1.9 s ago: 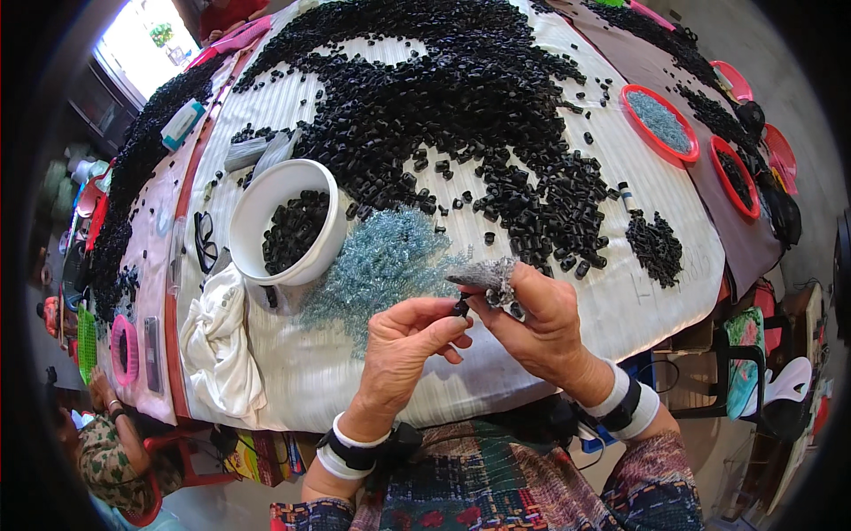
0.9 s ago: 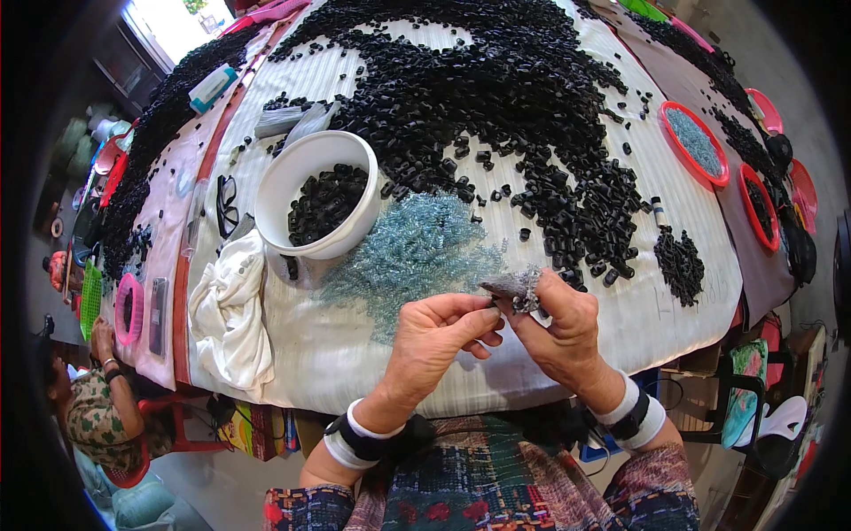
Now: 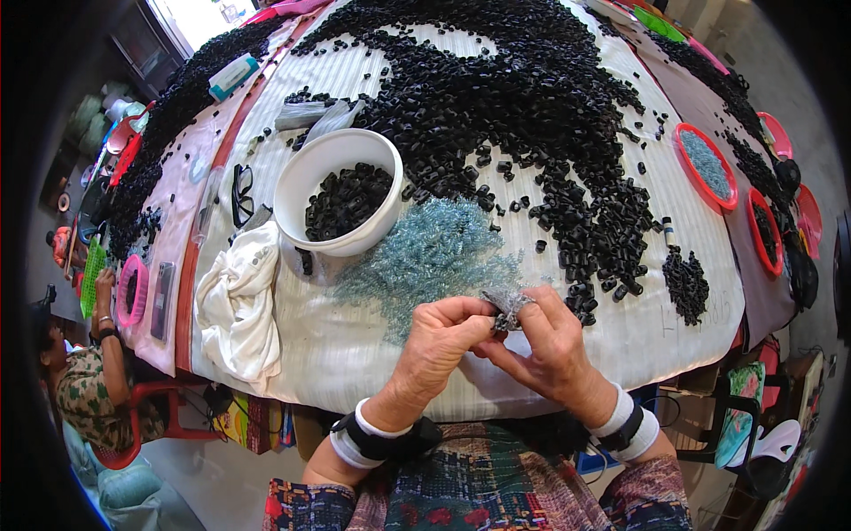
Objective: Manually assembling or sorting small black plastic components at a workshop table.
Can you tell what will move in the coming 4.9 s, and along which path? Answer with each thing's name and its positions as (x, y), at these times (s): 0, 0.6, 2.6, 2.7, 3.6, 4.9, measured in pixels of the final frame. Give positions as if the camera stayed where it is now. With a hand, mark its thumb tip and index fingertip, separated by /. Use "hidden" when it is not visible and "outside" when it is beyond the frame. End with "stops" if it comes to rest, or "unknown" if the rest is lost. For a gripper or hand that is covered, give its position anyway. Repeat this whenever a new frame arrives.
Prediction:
left hand: (487, 319)/(495, 315) (491, 318)/(499, 320) (403, 286)/(408, 286) (408, 289)/(414, 289) (463, 314)/(469, 312) (481, 324)/(486, 316)
right hand: (486, 343)/(513, 317) (491, 338)/(520, 320) (541, 269)/(529, 250) (543, 270)/(531, 250) (567, 316)/(564, 291) (552, 294)/(549, 259)

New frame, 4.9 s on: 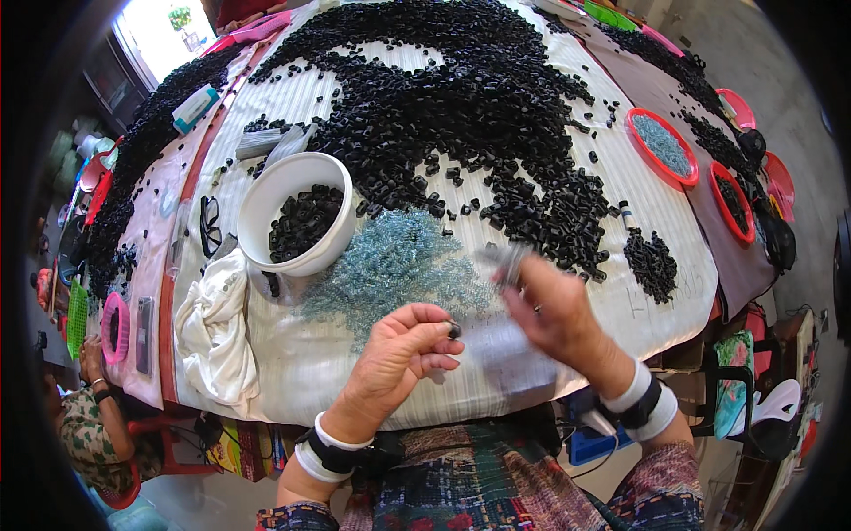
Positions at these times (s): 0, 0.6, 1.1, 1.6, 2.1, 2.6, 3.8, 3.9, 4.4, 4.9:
black plastic cap: (453, 332) (419, 319) (426, 320) (436, 320) (456, 328) (464, 330) (442, 321) stops
left hand: (441, 327)/(447, 319) (413, 321)/(420, 303) (421, 323)/(430, 308) (431, 327)/(435, 313) (452, 339)/(454, 323) (462, 342)/(462, 328) (435, 328)/(438, 317) stops
right hand: (508, 289)/(499, 256) (487, 260)/(477, 248) (521, 265)/(516, 249) (501, 280)/(492, 264) (468, 315)/(468, 271) (474, 319)/(475, 284) (537, 254)/(533, 238) (526, 246)/(528, 234) (495, 249)/(485, 238) (478, 295)/(466, 273)

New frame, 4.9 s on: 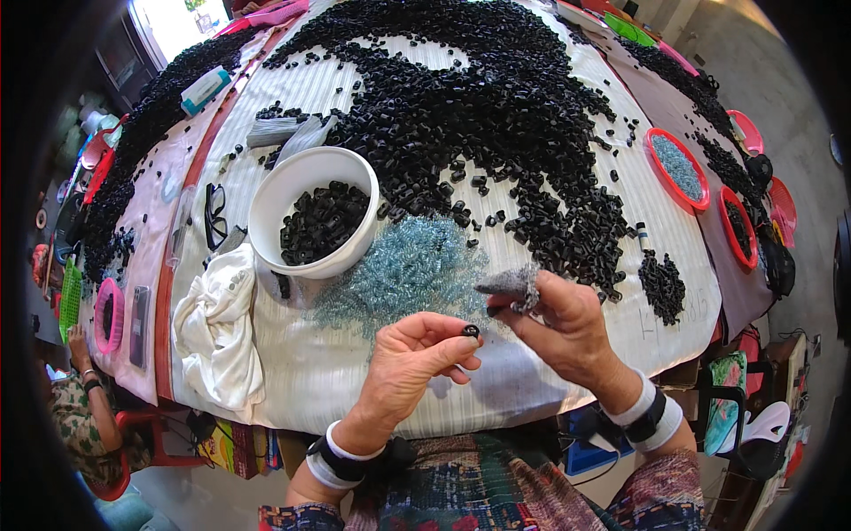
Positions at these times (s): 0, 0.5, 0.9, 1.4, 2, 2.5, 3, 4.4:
black plastic cap: (471, 332) (483, 342) (485, 342) (482, 345) (489, 345) (490, 340) (487, 331) (483, 353)
small black plastic insert: (493, 311) (491, 335) (492, 338) (489, 341) (497, 340) (506, 328) (499, 332) hidden
left hand: (463, 340)/(464, 327) (480, 355)/(479, 339) (484, 356)/(481, 339) (483, 358)/(478, 344) (490, 357)/(486, 340) (486, 349)/(483, 335) (481, 342)/(481, 326) (483, 363)/(482, 348)
right hand: (506, 312)/(497, 289) (511, 339)/(502, 317) (508, 342)/(506, 328) (504, 345)/(508, 333) (502, 334)/(497, 316) (515, 331)/(517, 296) (509, 327)/(509, 304) (505, 350)/(500, 341)

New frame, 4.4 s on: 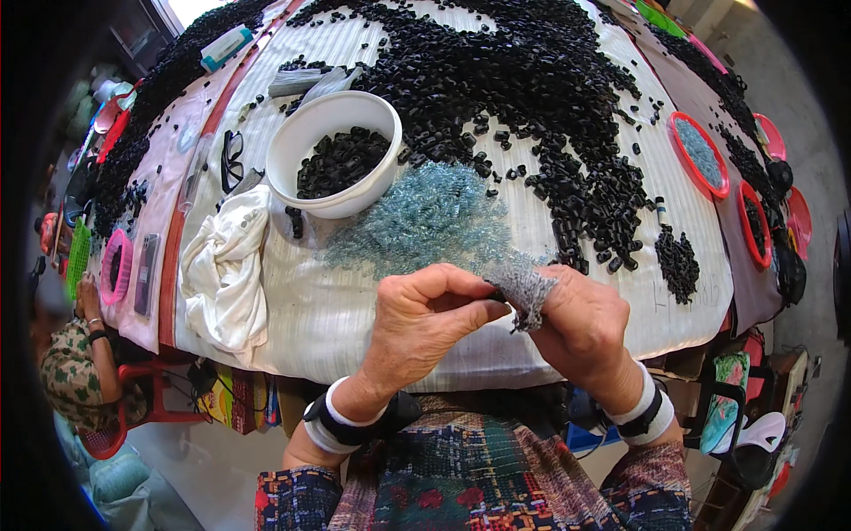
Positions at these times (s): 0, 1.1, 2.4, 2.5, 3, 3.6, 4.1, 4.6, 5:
black plastic cap: (497, 297) (478, 232) hidden hidden hidden hidden hidden hidden hidden
left hand: (496, 310)/(496, 293) (462, 234)/(473, 230) (480, 244)/(483, 249) (479, 241)/(484, 248) (442, 232)/(455, 239) (310, 180)/(340, 166) (407, 229)/(429, 227) (423, 237)/(445, 235) (433, 244)/(454, 242)
right hand: (520, 295)/(517, 282) (479, 274)/(486, 203) (477, 266)/(507, 244) (478, 267)/(510, 250) (486, 261)/(494, 206) (523, 211)/(513, 194) (543, 202)/(535, 187) (512, 208)/(498, 183) (561, 232)/(559, 210)

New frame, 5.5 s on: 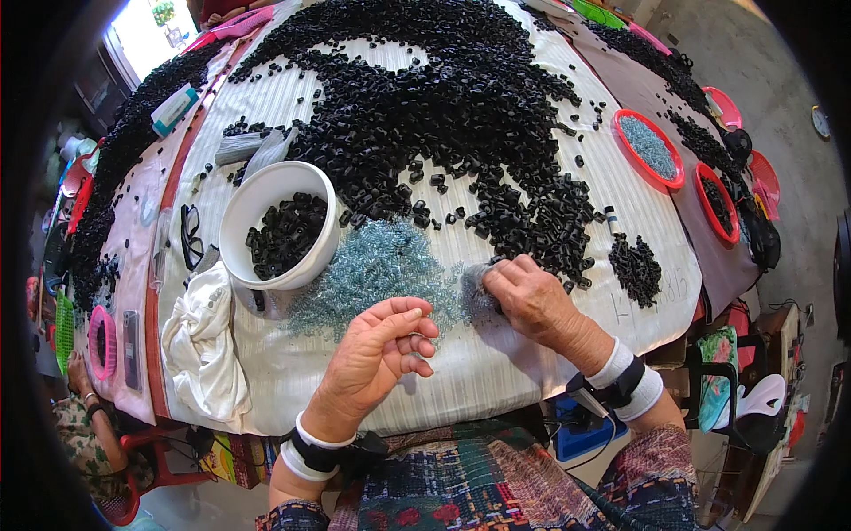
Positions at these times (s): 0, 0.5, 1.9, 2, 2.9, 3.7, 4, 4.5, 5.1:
black plastic cap: hidden hidden (425, 311) (429, 314) (444, 311) (442, 320) (434, 302) (398, 287) (373, 284)
left hand: (408, 311)/(424, 306) (441, 308)/(447, 301) (415, 315)/(428, 303) (420, 317)/(432, 306) (440, 323)/(442, 305) (441, 328)/(443, 304) (435, 312)/(441, 291) (383, 296)/(399, 277) (356, 292)/(377, 274)
right hand: (505, 291)/(494, 275) (503, 289)/(473, 252) (499, 260)/(495, 247) (508, 261)/(500, 249) (480, 311)/(474, 299) (475, 315)/(447, 293) (470, 303)/(451, 291) (472, 279)/(464, 255) (506, 276)/(512, 271)

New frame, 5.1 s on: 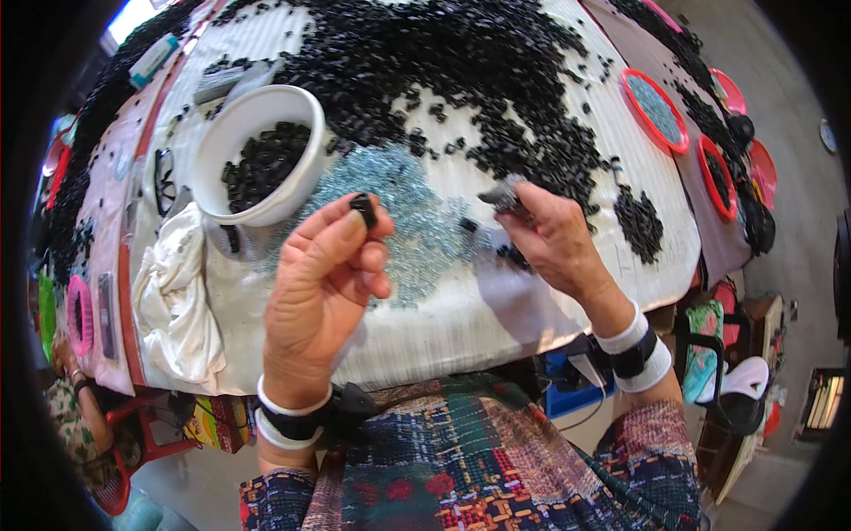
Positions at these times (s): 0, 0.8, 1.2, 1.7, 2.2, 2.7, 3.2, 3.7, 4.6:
black plastic cap: (363, 210) (389, 231) (406, 213) (440, 249) (450, 249) (449, 255) (448, 263) (452, 254) (456, 256)
small black plastic insert: hidden hidden hidden (486, 207) (459, 233) (452, 241) hidden hidden hidden
left hand: (343, 219)/(368, 199) (370, 236)/(389, 221) (389, 219)/(408, 207) (424, 261)/(437, 243) (442, 265)/(446, 247) (444, 269)/(443, 248) (443, 273)/(446, 253) (449, 263)/(450, 248) (438, 242)/(452, 238)
right hand: (508, 214)/(515, 210) (507, 259)/(502, 247) (508, 261)/(502, 249) (505, 217)/(506, 159) (472, 235)/(471, 198) (465, 246)/(459, 211) (467, 254)/(464, 229) (476, 247)/(465, 221) (447, 267)/(468, 236)

